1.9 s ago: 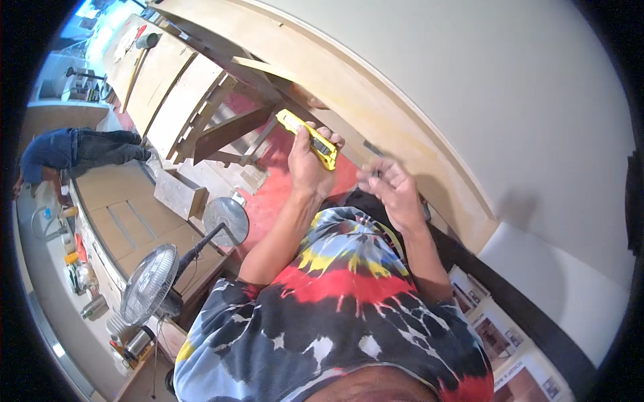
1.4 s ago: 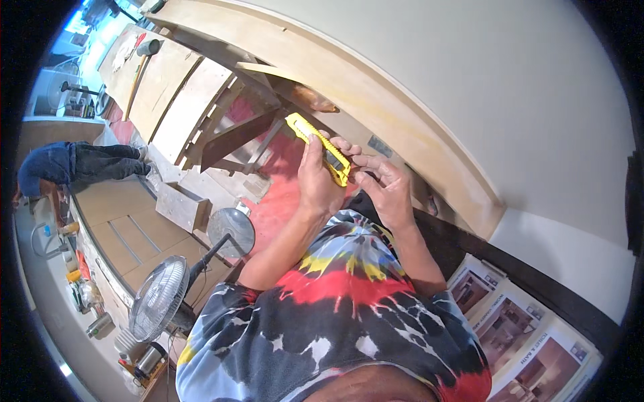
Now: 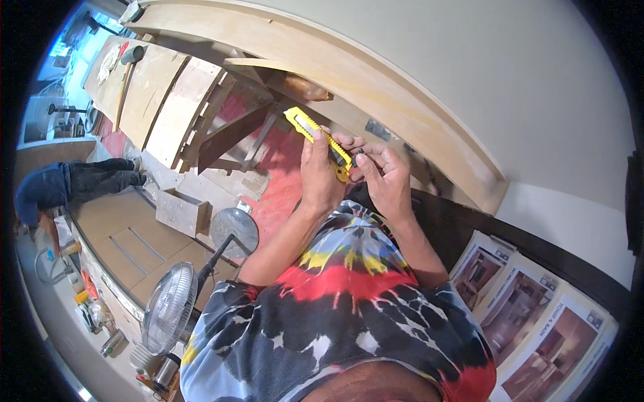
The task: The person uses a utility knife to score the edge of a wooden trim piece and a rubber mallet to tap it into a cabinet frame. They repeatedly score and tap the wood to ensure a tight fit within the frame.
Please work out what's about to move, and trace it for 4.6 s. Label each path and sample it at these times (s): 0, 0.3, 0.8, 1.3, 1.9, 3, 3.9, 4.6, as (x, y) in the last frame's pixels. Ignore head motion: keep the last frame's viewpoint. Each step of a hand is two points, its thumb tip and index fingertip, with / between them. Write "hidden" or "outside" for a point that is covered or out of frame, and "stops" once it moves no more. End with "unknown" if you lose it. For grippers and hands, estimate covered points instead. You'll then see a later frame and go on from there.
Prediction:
yellow utility knife: (319, 142) (321, 142) (355, 135) (416, 184) (458, 228) (446, 240) (427, 230) (341, 203)
left hand: (314, 131)/(329, 132) (319, 131)/(332, 135) (366, 143)/(375, 142) (422, 205)/(425, 191) (460, 230)/(466, 230) (446, 240)/(448, 244) (427, 237)/(429, 240) (348, 208)/(354, 204)
right hand: (358, 158)/(358, 153) (351, 169)/(352, 163) (370, 170)/(368, 162) (428, 212)/(419, 208) (458, 254)/(455, 243) (449, 251)/(438, 247) (434, 241)/(418, 237) (355, 208)/(343, 208)

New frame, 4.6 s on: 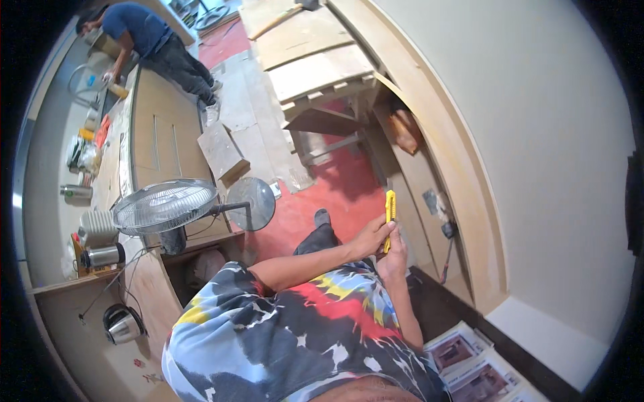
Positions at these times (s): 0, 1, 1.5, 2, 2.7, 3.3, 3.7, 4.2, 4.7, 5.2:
yellow utility knife: (389, 218) (285, 94) (261, 107) (318, 88) (446, 239) (435, 278) (426, 288) (447, 286) (449, 283) (460, 289)
rubber mallet with wooden handle: (290, 13) (290, 13) (298, 18) (394, 151) (367, 281) (387, 317) (398, 307) (406, 303) (408, 304) (401, 300)
left hand: (394, 224)/(397, 225) (284, 91)/(297, 92) (272, 103)/(267, 105) (316, 85)/(324, 91) (439, 239)/(440, 236) (430, 282)/(432, 276) (420, 289)/(429, 287) (437, 289)/(448, 284) (440, 287)/(449, 282) (450, 294)/(458, 290)
right hand: (397, 228)/(386, 224) (327, 51)/(328, 59) (292, 19)/(294, 26) (380, 162)/(381, 169) (355, 275)/(352, 278) (375, 309)/(376, 310) (390, 301)/(387, 304) (396, 299)/(395, 301) (401, 299)/(401, 299) (392, 294)/(398, 295)

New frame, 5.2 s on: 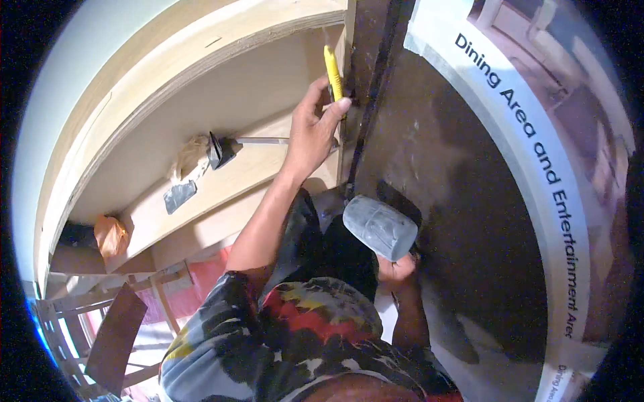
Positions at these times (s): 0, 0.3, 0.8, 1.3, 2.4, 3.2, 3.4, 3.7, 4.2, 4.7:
yellow utility knife: (333, 76) (337, 70) (338, 64) (342, 64) (348, 65) (352, 64) (348, 63) (350, 64) stops
left hand: (349, 103)/(341, 81) (344, 96)/(333, 73) (346, 93)/(333, 67) (351, 91)/(337, 70) (353, 92)/(339, 71) stops

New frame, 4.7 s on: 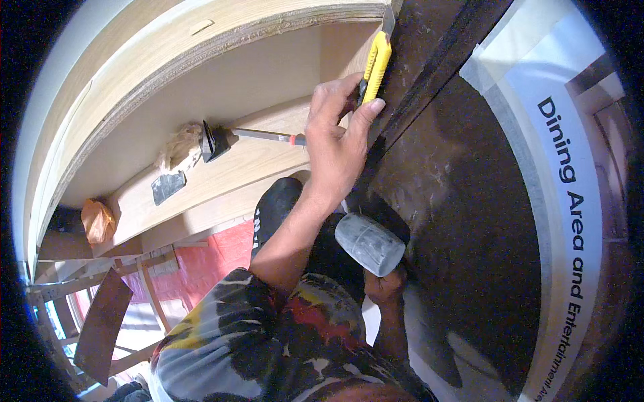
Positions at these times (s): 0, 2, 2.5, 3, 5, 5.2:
rubber mallet with wooden handle: hidden (315, 226) (295, 164) (269, 147) (270, 152) (270, 152)

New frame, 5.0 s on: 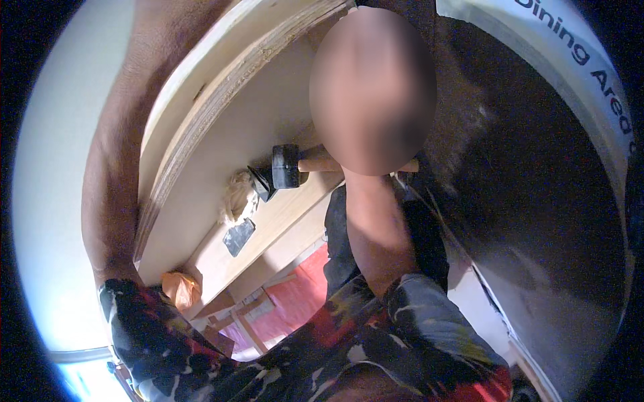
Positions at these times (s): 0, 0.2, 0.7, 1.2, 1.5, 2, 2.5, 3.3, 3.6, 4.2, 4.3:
yellow utility knife: hidden hidden hidden (284, 25) (340, 98) (346, 131) (337, 148) (337, 130) (338, 130) (339, 135) (343, 135)
right hand: (358, 19)/(360, 8) (367, 14)/(369, 4) (375, 14)/(381, 2) (423, 87)/(421, 60) (371, 71)/(315, 46) (356, 90)/(329, 78) (326, 118)/(310, 113) (326, 131)/(321, 82) (333, 135)/(325, 87) (352, 138)/(343, 92) (352, 138)/(346, 93)

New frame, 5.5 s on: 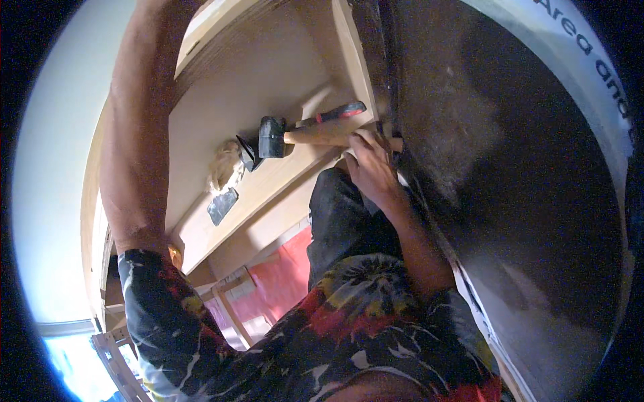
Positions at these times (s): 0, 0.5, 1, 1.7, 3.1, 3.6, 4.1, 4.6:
rubber mallet with wooden handle: (307, 139) (305, 139) (315, 135) (316, 209) (316, 229) stops
right hand: (350, 154)/(352, 137) (350, 146)/(351, 132) (350, 152)/(348, 137) (352, 234)/(359, 220) (353, 246)/(359, 233) (353, 248)/(360, 234) (351, 251)/(357, 236) (351, 252)/(358, 239)

